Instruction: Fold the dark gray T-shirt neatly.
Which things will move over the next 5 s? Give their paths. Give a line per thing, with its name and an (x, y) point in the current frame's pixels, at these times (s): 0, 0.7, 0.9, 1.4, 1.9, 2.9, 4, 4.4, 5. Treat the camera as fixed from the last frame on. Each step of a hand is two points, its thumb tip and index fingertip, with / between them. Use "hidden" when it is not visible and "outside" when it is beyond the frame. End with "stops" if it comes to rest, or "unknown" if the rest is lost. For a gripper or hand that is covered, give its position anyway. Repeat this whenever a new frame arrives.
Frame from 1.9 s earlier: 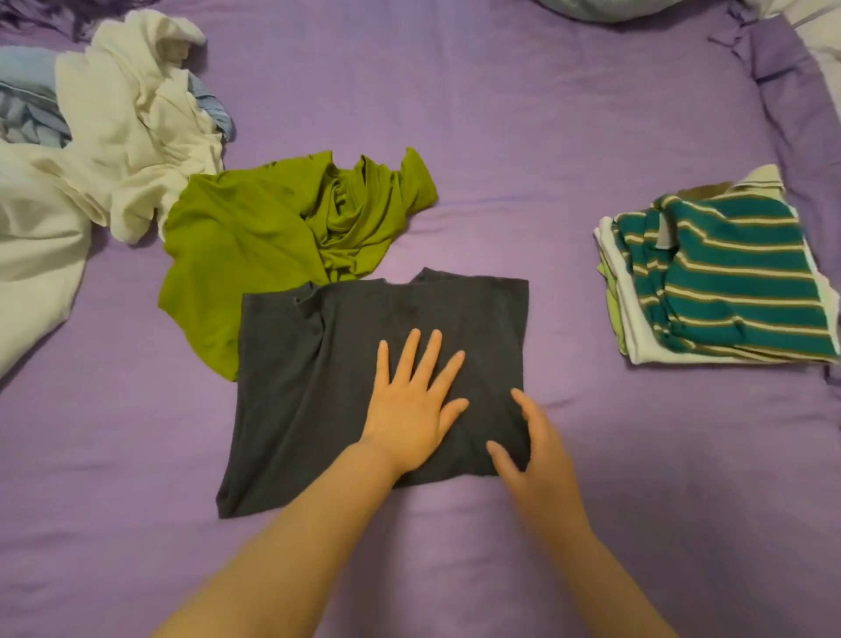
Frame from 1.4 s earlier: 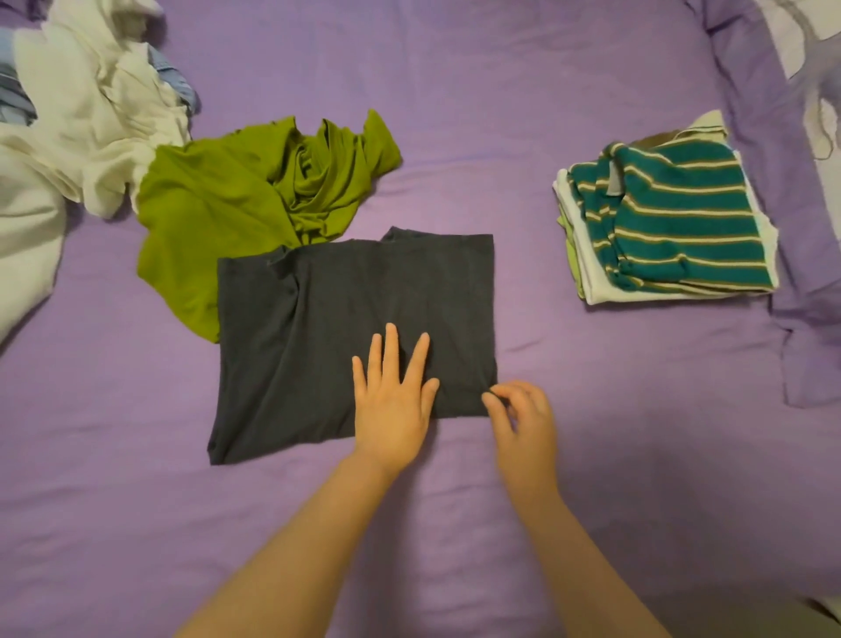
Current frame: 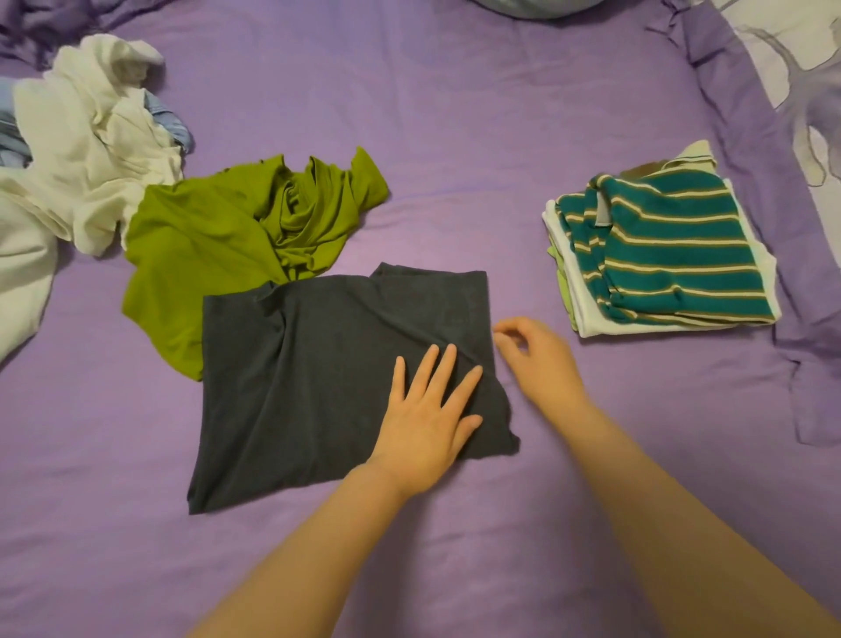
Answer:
dark gray T-shirt: (352, 384) (350, 374) (353, 375) (354, 367) (319, 382) (356, 375) (346, 375) (341, 371) (279, 383)
left hand: (474, 413)/(468, 372) (469, 407)/(462, 351) (392, 428)/(385, 382) (239, 462)/(227, 428) (168, 446)/(183, 427) (303, 343)/(280, 292) (479, 438)/(476, 403) (467, 422)/(467, 401) (264, 431)/(236, 421)
right hand: (498, 335)/(494, 328) (460, 305)/(466, 278) (453, 382)/(431, 343) (249, 350)/(235, 323) (188, 316)/(202, 306) (377, 356)/(391, 316) (441, 307)/(434, 255) (437, 295)/(428, 264) (277, 336)/(263, 314)

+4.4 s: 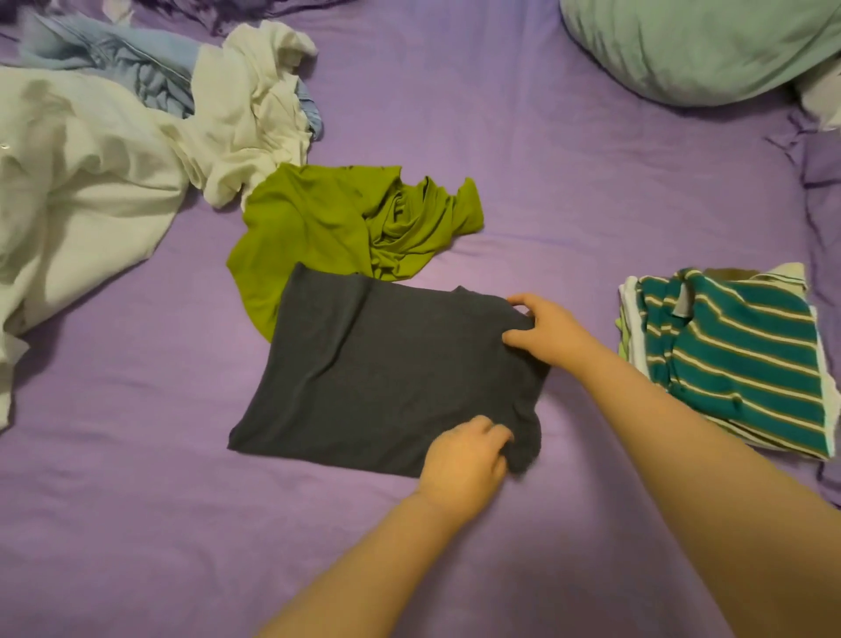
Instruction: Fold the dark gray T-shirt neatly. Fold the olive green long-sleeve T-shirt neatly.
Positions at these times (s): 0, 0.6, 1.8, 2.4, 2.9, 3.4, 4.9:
dark gray T-shirt: (398, 375) (317, 370) (305, 364) (368, 346) (774, 369) (838, 356) (761, 341)
left hand: (502, 459)/(506, 439) (321, 408)/(293, 389) (309, 358)/(274, 348) (348, 309)/(356, 305) (669, 316)/(659, 310) (748, 327)/(713, 302) (415, 288)/(418, 268)
right hand: (505, 333)/(503, 302) (353, 327)/(344, 303) (369, 329)/(406, 324) (462, 306)/(456, 309) (815, 324)/(803, 305) outside (511, 285)/(499, 257)

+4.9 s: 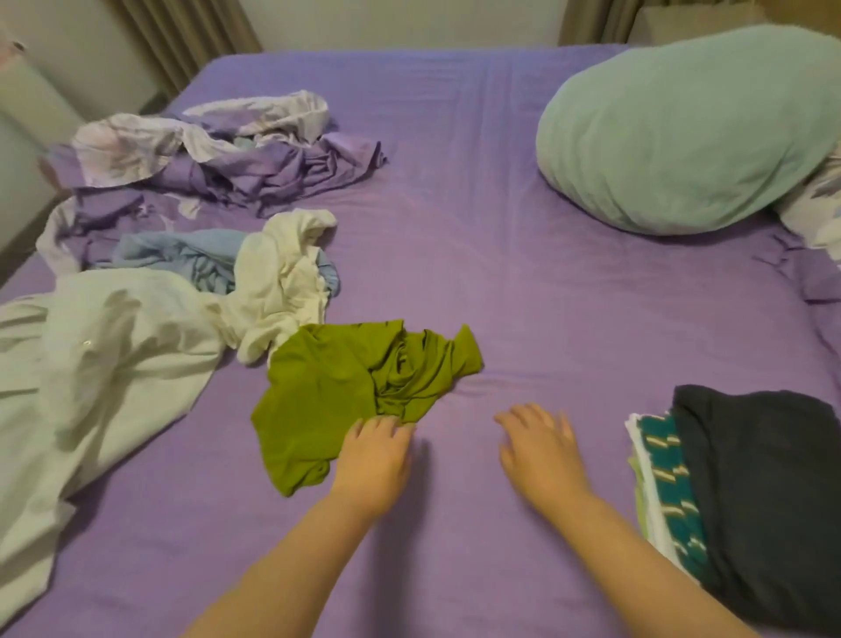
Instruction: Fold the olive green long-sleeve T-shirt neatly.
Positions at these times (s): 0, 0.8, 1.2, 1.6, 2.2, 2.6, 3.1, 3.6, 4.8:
olive green long-sleeve T-shirt: (352, 381) (339, 374) (277, 357) outside hidden hidden hidden hidden hidden
left hand: (411, 443)/(415, 419) (285, 391)/(282, 395) (260, 266)/(255, 207) unknown
right hand: (502, 436)/(490, 405) (365, 353)/(365, 357) (263, 175)/(255, 175) unknown

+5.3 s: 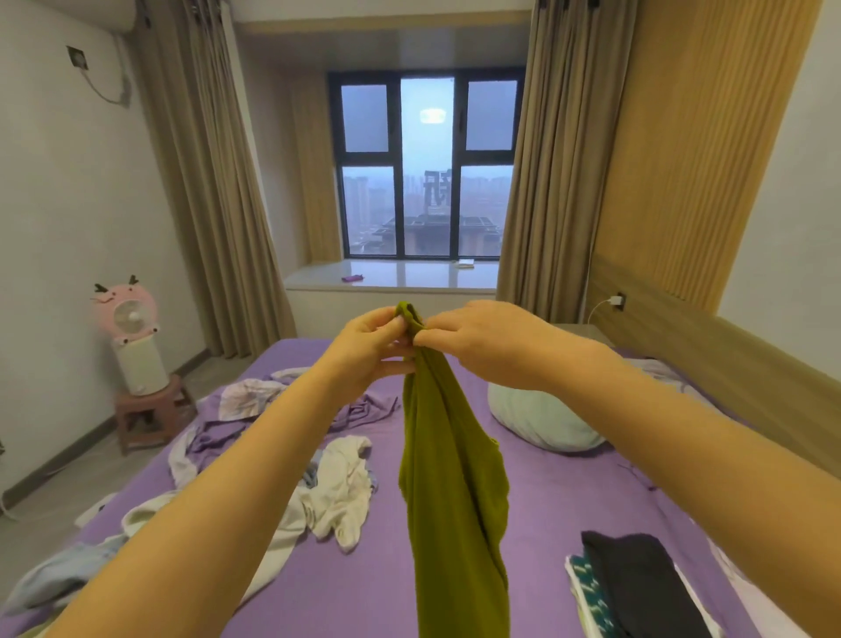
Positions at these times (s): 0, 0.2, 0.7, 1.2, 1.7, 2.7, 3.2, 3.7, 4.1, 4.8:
olive green long-sleeve T-shirt: (456, 506) (456, 517) (429, 506) (429, 505) (443, 523) outside outside outside (416, 637) (421, 625)
left hand: (408, 316)/(424, 321) (435, 311)/(450, 308) (422, 450)/(411, 404) (366, 395)/(377, 396) (363, 372)/(347, 388) (237, 461)/(257, 460) (309, 531)/(316, 531) (351, 569)/(347, 582) (372, 538)/(364, 550) (383, 523)/(376, 526)
right hand: (445, 339)/(410, 336) (431, 329)/(425, 328) (434, 309)/(431, 318) (477, 363)/(481, 366) (501, 400)/(521, 400) (485, 482)/(469, 470) (469, 545)/(459, 544) (469, 568)/(472, 582) (460, 546)/(468, 559) (458, 530)/(465, 535)

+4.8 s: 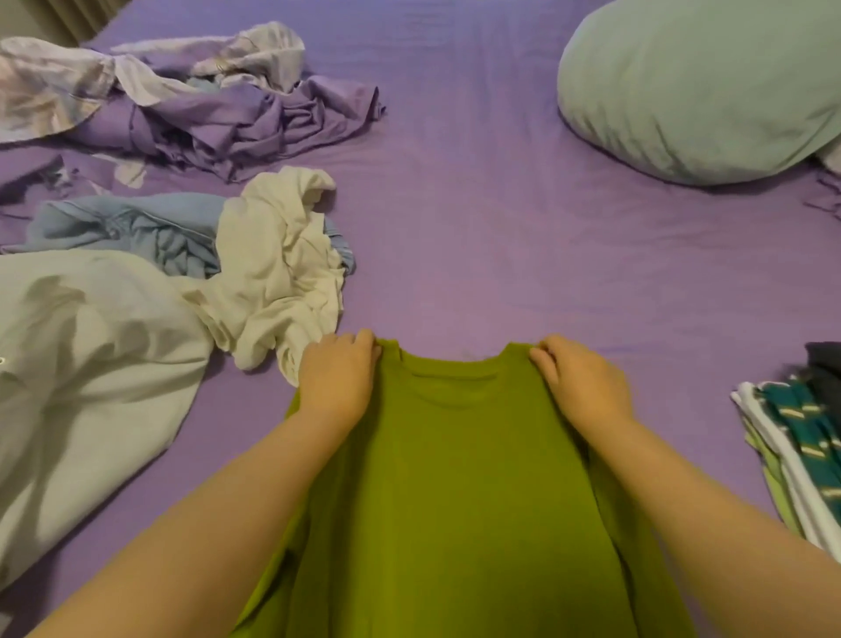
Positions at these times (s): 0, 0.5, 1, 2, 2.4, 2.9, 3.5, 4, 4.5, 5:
olive green long-sleeve T-shirt: (467, 520) (465, 523) (488, 514) (475, 511) (483, 520) (465, 538) (480, 572) (450, 576) (435, 544) (413, 538)
left hand: (374, 342)/(360, 343) (551, 407)/(583, 380) (582, 360)/(577, 352) (653, 496)/(624, 399) (691, 506)/(673, 427) (693, 523)/(654, 438) (456, 515)/(440, 446) (284, 470)/(258, 447) (273, 452)/(260, 423) (215, 474)/(195, 467)
right hand: (532, 348)/(541, 354) (579, 440)/(579, 417) (638, 425)/(660, 435) (699, 487)/(698, 439) (749, 476)/(757, 423) (779, 508)/(760, 433) (522, 497)/(534, 438) (353, 482)/(372, 417) (301, 485)/(322, 416) (292, 420)/(283, 382)

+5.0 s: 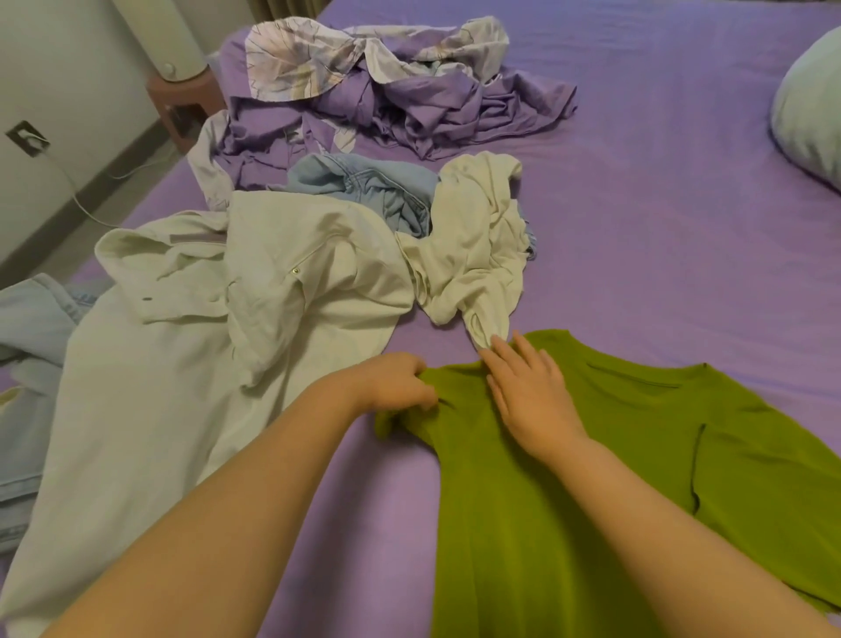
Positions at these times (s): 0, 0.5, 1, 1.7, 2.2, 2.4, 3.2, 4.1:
olive green long-sleeve T-shirt: (605, 506) (598, 461) (589, 460) (581, 459) (572, 461) (569, 463) (572, 468) (586, 474)
left hand: (425, 403)/(416, 392) (403, 408)/(384, 391) (395, 376)/(374, 367) (367, 386)/(364, 336) (363, 367)/(381, 351) (382, 354)/(389, 349) (373, 385)/(391, 359) (340, 316)/(347, 338)
right hand: (488, 376)/(480, 341) (481, 358)/(493, 353) (472, 360)/(481, 363) (424, 325)/(419, 331) (389, 324)/(390, 325) (376, 337)/(368, 327) (382, 357)/(367, 341) (470, 382)/(485, 348)

